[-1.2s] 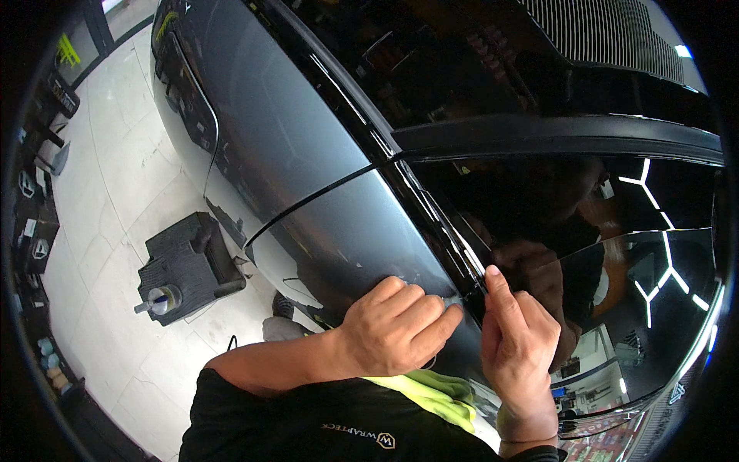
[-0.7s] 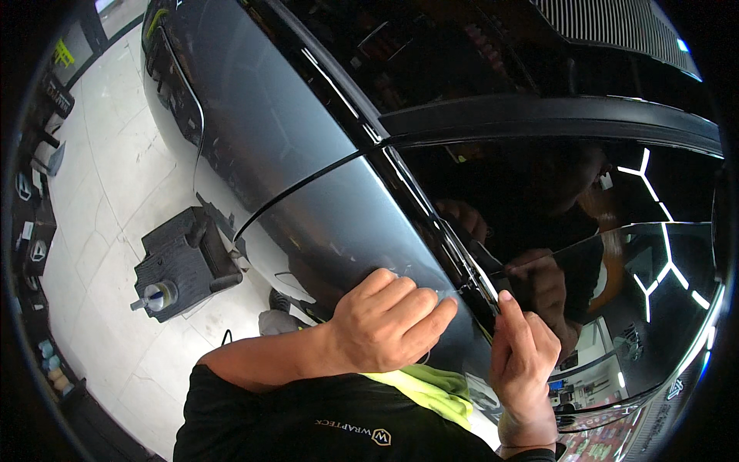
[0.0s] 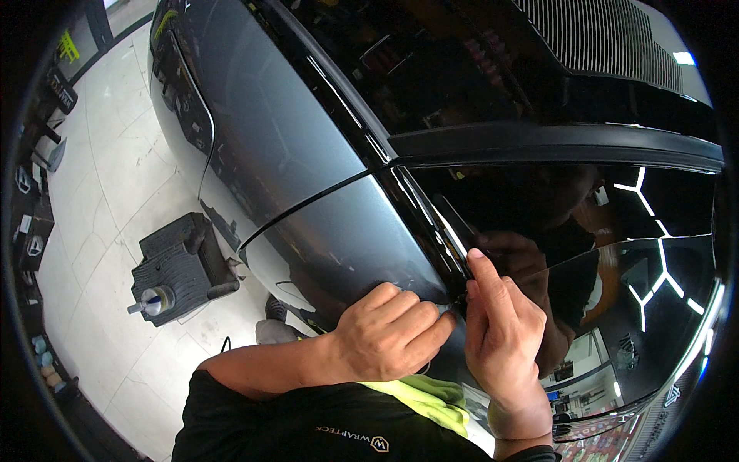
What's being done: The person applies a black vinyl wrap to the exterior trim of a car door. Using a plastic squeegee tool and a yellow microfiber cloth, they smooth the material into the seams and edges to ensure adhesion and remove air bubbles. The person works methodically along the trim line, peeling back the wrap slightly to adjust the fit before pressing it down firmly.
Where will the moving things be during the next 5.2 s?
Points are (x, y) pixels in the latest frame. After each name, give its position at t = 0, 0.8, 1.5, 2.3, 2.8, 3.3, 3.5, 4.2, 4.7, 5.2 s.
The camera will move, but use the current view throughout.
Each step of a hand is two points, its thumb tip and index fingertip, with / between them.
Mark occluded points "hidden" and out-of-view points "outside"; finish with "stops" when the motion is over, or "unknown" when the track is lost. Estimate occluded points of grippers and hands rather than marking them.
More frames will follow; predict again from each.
slim snap-off utility knife: (460, 244) (451, 243) (475, 279) (500, 309) (507, 320) (509, 329) (508, 330) (500, 331) stops
thin strip of clear film offcut: (443, 307) (439, 308) (444, 306) (454, 305) (457, 303) (457, 303) (456, 303) (450, 317) (469, 357) (527, 339)
left hand: (429, 329)/(445, 315) (438, 325)/(442, 312) (443, 327)/(446, 311) (439, 325)/(458, 309) (443, 323)/(462, 306) (442, 323)/(464, 305) (440, 322)/(463, 306) (436, 336)/(444, 326) (466, 374)/(457, 367) (531, 336)/(508, 342)
right hand: (469, 300)/(473, 245) (474, 284)/(464, 249) (493, 314)/(487, 282) (514, 337)/(511, 311) (514, 348)/(518, 321) (515, 355)/(520, 326) (521, 352)/(518, 330) (515, 360)/(512, 333) (508, 372)/(513, 334) (508, 376)/(512, 336)

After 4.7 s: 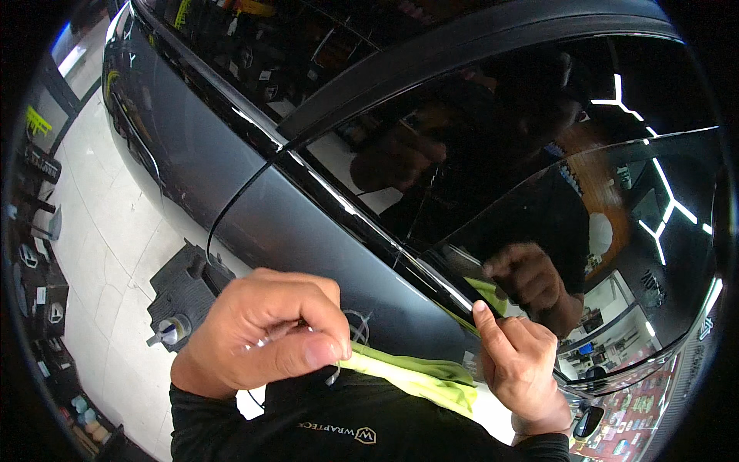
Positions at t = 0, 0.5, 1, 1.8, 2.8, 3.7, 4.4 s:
slim snap-off utility knife: (461, 297) (459, 298) (467, 300) (457, 295) (456, 297) (456, 297) (528, 332)
thin strip of clear film offcut: (350, 335) (386, 316) (408, 212) (419, 206) hidden (364, 175) hidden
left hand: (334, 353)/(347, 347) (364, 313)/(375, 318) (388, 177)/(412, 185) (404, 187)/(426, 183) unknown
right hand: (484, 344)/(472, 301) (484, 348)/(471, 304) (488, 337)/(478, 306) (476, 327)/(467, 298) (475, 326)/(467, 297) (483, 327)/(475, 299) (518, 364)/(526, 345)

